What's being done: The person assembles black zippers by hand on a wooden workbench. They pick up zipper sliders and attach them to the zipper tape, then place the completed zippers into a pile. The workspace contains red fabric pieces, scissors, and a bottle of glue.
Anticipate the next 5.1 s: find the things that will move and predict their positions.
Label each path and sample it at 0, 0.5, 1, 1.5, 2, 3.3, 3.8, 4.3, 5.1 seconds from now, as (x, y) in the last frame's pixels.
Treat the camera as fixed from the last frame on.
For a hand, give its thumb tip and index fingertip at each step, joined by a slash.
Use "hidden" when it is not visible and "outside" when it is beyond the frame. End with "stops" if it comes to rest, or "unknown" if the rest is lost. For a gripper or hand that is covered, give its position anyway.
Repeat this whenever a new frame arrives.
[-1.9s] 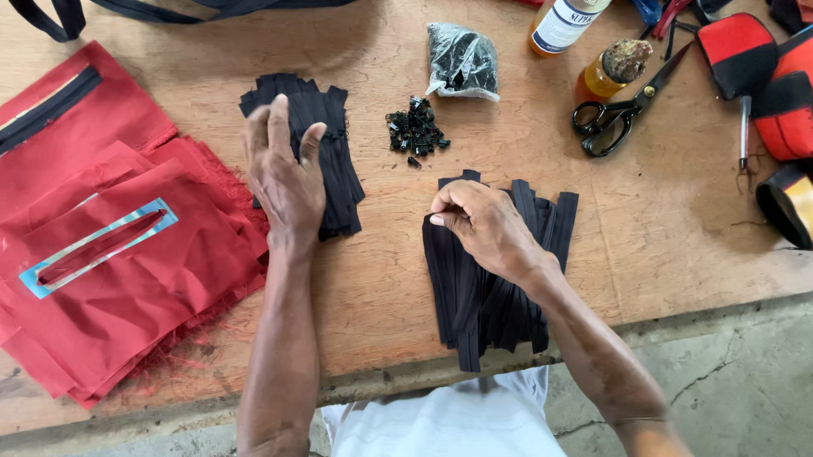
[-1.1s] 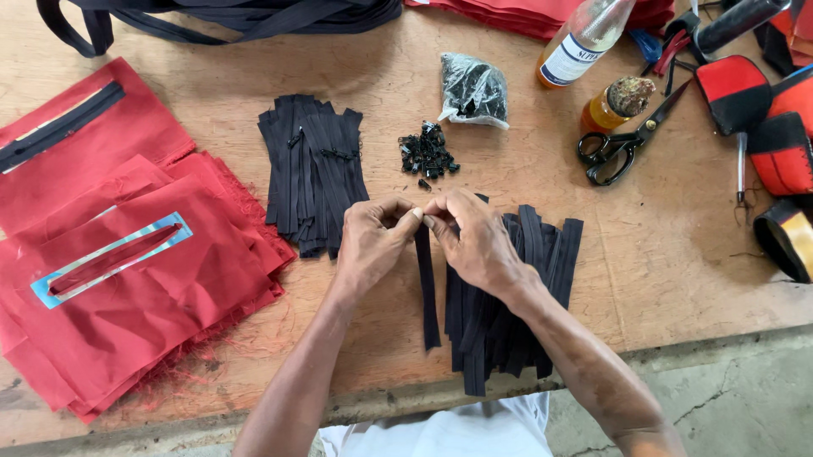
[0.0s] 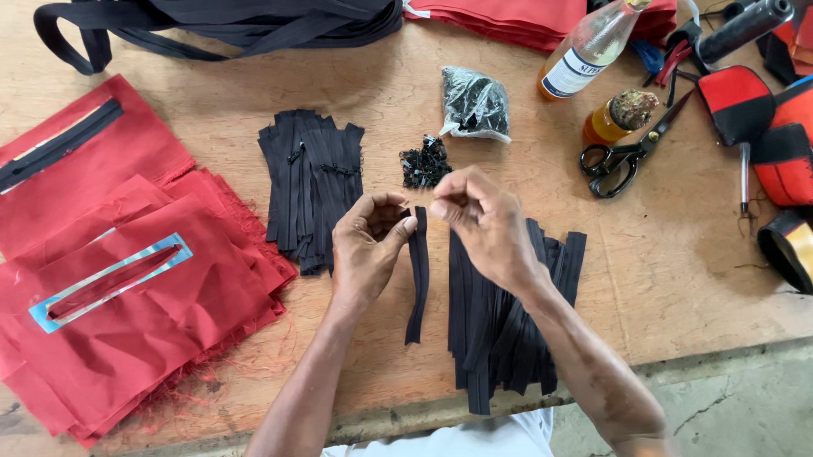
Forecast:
black zipper slider: (428, 203) (430, 210) (425, 216) (426, 222) stops
left hand: (414, 219)/(405, 199) (424, 222)/(406, 200) (425, 223)/(407, 204) (417, 228)/(416, 217) (416, 227)/(417, 206) (421, 230)/(426, 209) (421, 229)/(424, 213) (419, 226)/(418, 208) (422, 232)/(424, 212)
right hand: (436, 208)/(443, 204) (438, 211)/(433, 203) (433, 216)/(426, 207) (437, 228)/(437, 216) (441, 223)/(436, 218) stops

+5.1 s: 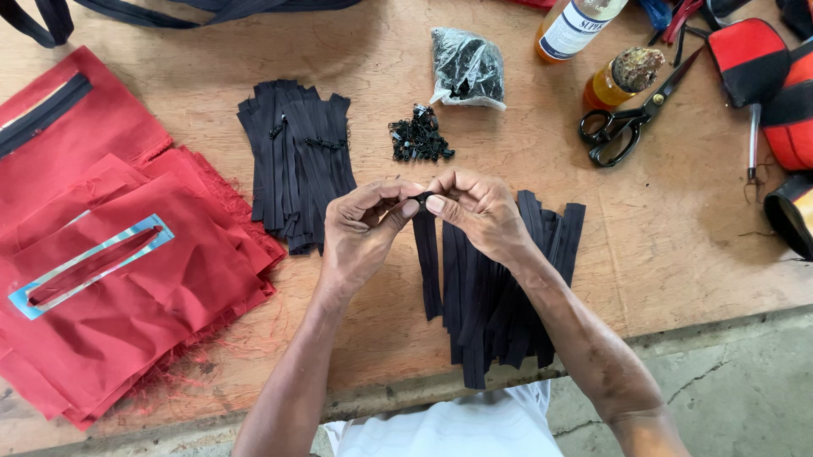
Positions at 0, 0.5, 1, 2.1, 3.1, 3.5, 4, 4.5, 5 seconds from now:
black zipper tape: (428, 258) (427, 257) (427, 256) (432, 256) (417, 261) (404, 257) (400, 255) (377, 198) (317, 146)
black zipper slider: (423, 199) (422, 200) (422, 200) (420, 199) (408, 216) (411, 209) (401, 216) (381, 193) (325, 132)
left hand: (415, 208)/(417, 188) (416, 209)/(419, 189) (414, 209)/(418, 186) (415, 206)/(414, 184) (383, 182)/(398, 194) (374, 179)/(400, 194) (397, 190)/(401, 188) (355, 177)/(351, 160) (339, 167)/(339, 164)
right hand: (434, 204)/(429, 201) (431, 203)/(427, 200) (434, 204)/(429, 200) (429, 205)/(425, 196) (412, 216)/(414, 209) (412, 209)/(417, 204) (401, 216)/(409, 214) (390, 194)/(395, 190) (386, 140)/(384, 140)

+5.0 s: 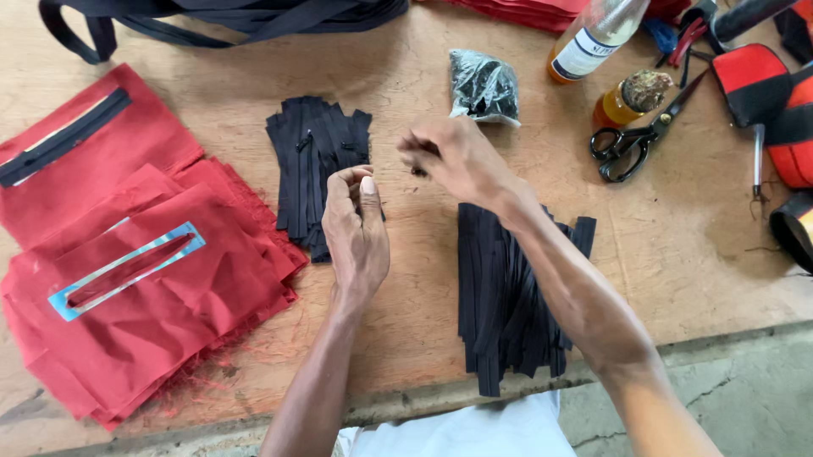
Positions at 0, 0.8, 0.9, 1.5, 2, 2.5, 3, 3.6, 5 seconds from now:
black zipper tape: hidden (454, 288) (451, 288) (425, 270) (427, 262) (430, 264) (430, 265) (426, 270) (430, 260)
black zipper slider: hidden hidden hidden hidden (474, 168) (476, 166) (450, 201) (439, 203) (434, 205)
left hand: (366, 179)/(366, 176) (447, 230)/(446, 224) (445, 228)/(445, 223) (415, 204)/(421, 206) (424, 208)/(425, 199) (433, 212)/(431, 199) (432, 210)/(426, 193) (432, 210)/(409, 193) (427, 209)/(429, 191)
right hand: (408, 155)/(406, 154) (458, 227)/(463, 206) (456, 228)/(461, 205) (468, 216)/(476, 196) (478, 169)/(473, 161) (483, 171)/(476, 163) (458, 205)/(457, 193) (447, 204)/(442, 189) (451, 208)/(445, 206)

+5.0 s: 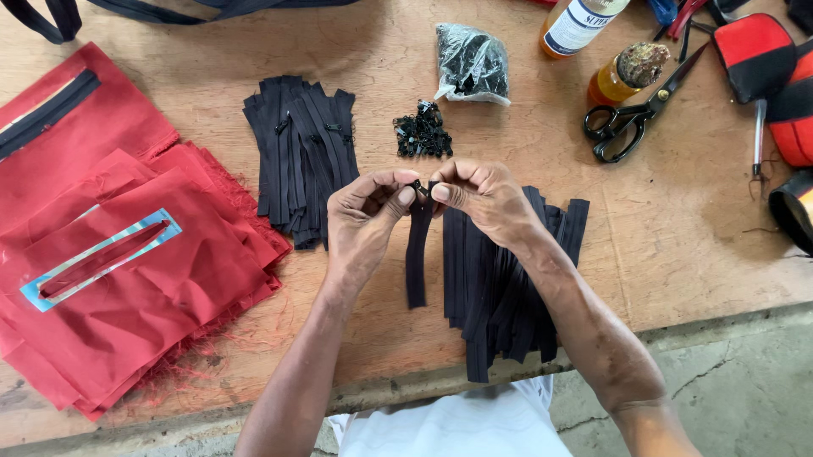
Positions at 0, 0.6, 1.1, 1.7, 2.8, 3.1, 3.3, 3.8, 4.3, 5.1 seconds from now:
black zipper tape: (415, 246) (409, 251) (419, 253) (421, 251) (432, 253) (417, 257) (422, 258) (423, 243) (417, 240) (408, 246)
black zipper slider: (418, 189) (422, 195) (425, 194) (425, 193) (425, 195) (416, 212) (417, 207) (419, 195) (418, 193) hidden
left hand: (411, 194)/(413, 175) (413, 199)/(416, 179) (419, 201)/(423, 182) (419, 201)/(422, 181) (415, 192)/(417, 187) (406, 188)/(407, 191) (406, 188)/(408, 191) (368, 169)/(402, 185) (387, 173)/(407, 183) (401, 184)/(399, 183)
right hand: (437, 192)/(431, 190) (433, 197)/(432, 200) (434, 194)/(432, 197) (434, 194)/(432, 195) (429, 199)/(430, 196) (413, 228)/(414, 202) (414, 211)/(414, 197) (420, 194)/(430, 193) (420, 187)/(429, 189) (410, 207)/(417, 206)

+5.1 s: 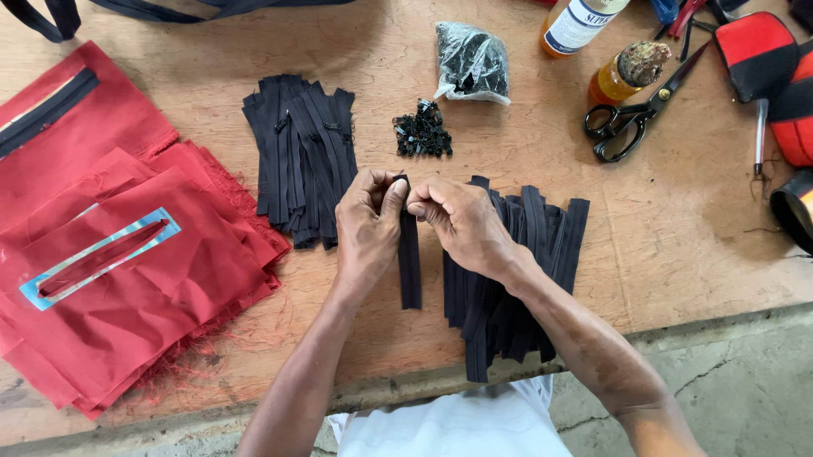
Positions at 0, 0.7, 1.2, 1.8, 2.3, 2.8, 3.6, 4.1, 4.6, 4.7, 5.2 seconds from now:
black zipper tape: (409, 244) (328, 143) (328, 143) (328, 143) hidden hidden hidden hidden hidden hidden hidden
black zipper tape: hidden hidden (457, 259) (431, 258) (443, 274) (445, 277) (436, 257) (438, 256) (433, 258) (432, 258) (437, 250)
left hand: (402, 182)/(401, 181) (338, 170)/(346, 170) (384, 176)/(351, 142) (443, 217)/(437, 186) (434, 210)/(433, 206) (431, 205)/(437, 209) (423, 202)/(419, 188) (429, 199)/(414, 177) (428, 196)/(411, 177) (427, 197)/(410, 178) (423, 195)/(424, 178)
right hand: (411, 205)/(418, 204) (363, 112)/(355, 99) (458, 201)/(461, 191) (456, 189)/(448, 182) (445, 217)/(444, 205) (444, 221)/(444, 213) (455, 158)/(445, 158) (439, 195)/(434, 187) (439, 189)/(434, 181) (438, 190)/(434, 180) (441, 199)/(436, 189)

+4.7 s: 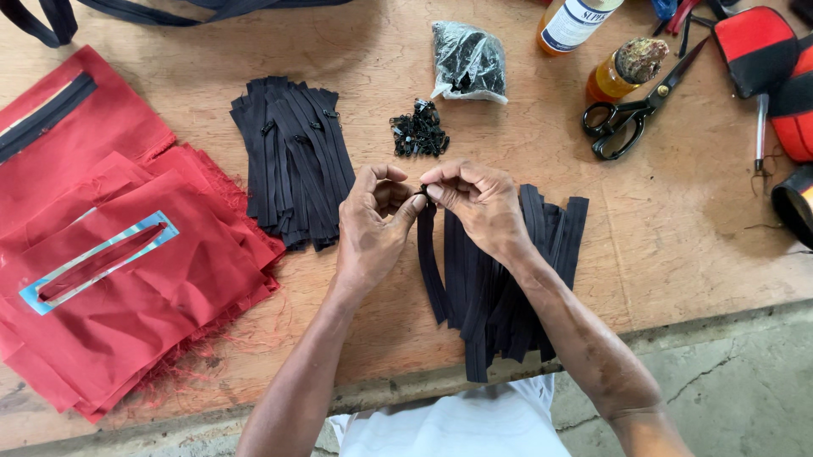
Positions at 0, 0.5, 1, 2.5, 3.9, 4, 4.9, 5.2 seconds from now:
left hand: (420, 197)/(403, 178) (416, 196)/(417, 179) (419, 197)/(420, 182) (421, 202)/(424, 185) (421, 200)/(424, 183) (420, 200)/(424, 183) (422, 200)/(423, 187) (421, 201)/(417, 177)
right hand: (431, 190)/(428, 180) (434, 199)/(429, 190) stops

